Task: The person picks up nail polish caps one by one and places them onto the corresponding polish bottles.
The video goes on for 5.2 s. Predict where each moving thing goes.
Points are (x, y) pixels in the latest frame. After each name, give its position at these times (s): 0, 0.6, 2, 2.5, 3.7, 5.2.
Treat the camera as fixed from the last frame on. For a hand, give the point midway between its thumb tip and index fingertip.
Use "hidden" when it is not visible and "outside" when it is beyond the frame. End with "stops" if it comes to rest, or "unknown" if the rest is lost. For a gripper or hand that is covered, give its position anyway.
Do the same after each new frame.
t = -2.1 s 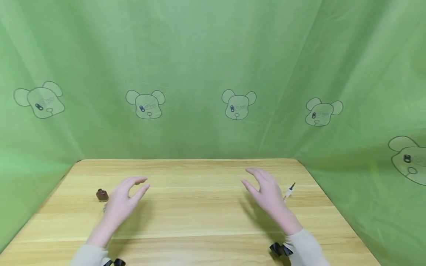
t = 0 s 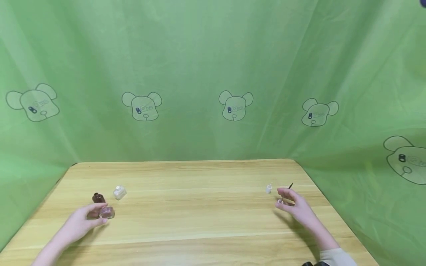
mauve pink nail polish bottle: (107, 212) (107, 213) (126, 206) (134, 200) (164, 187) (189, 188)
white cap with pink brush: (280, 203) (280, 204) (265, 204) (252, 200) (237, 187) (224, 182)
left hand: (120, 210) (119, 211) (140, 206) (148, 200) (176, 185) (202, 188)
right hand: (286, 195) (288, 202) (274, 202) (261, 198) (245, 187) (233, 182)

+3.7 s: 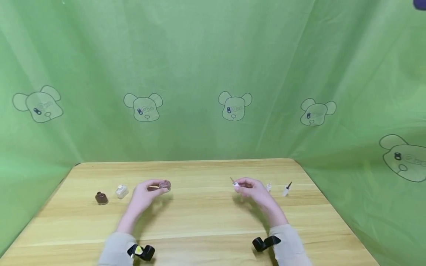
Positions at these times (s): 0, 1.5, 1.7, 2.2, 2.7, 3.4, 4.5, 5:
mauve pink nail polish bottle: (165, 185) (189, 187) (193, 189) (199, 192) (201, 192) (203, 193) stops
white cap with pink brush: (236, 185) (224, 181) (223, 181) (219, 183) (217, 185) (215, 187) (213, 188) (210, 186)
left hand: (177, 184) (202, 186) (206, 188) (213, 191) (215, 192) (216, 193) stops
right hand: (245, 185) (232, 181) (231, 181) (227, 182) (226, 185) (223, 187) (219, 187) (220, 181)

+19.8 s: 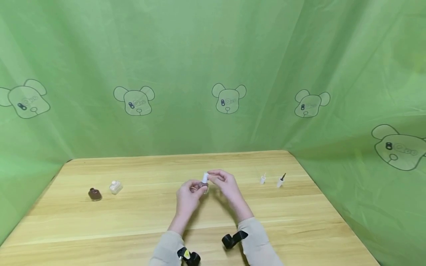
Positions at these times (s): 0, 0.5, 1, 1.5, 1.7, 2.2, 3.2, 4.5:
mauve pink nail polish bottle: (204, 187) (192, 179) (176, 175) (164, 171) (160, 170) stops
white cap with pink brush: (205, 178) (193, 171) (176, 168) (164, 166) (160, 164) (158, 160) stops
left hand: (215, 184) (203, 177) (187, 173) (174, 170) (171, 168) (169, 164) (169, 165) (164, 166)
right hand: (219, 173) (236, 163) (253, 158) (271, 155) (279, 155) (300, 157) (304, 170) (291, 181)

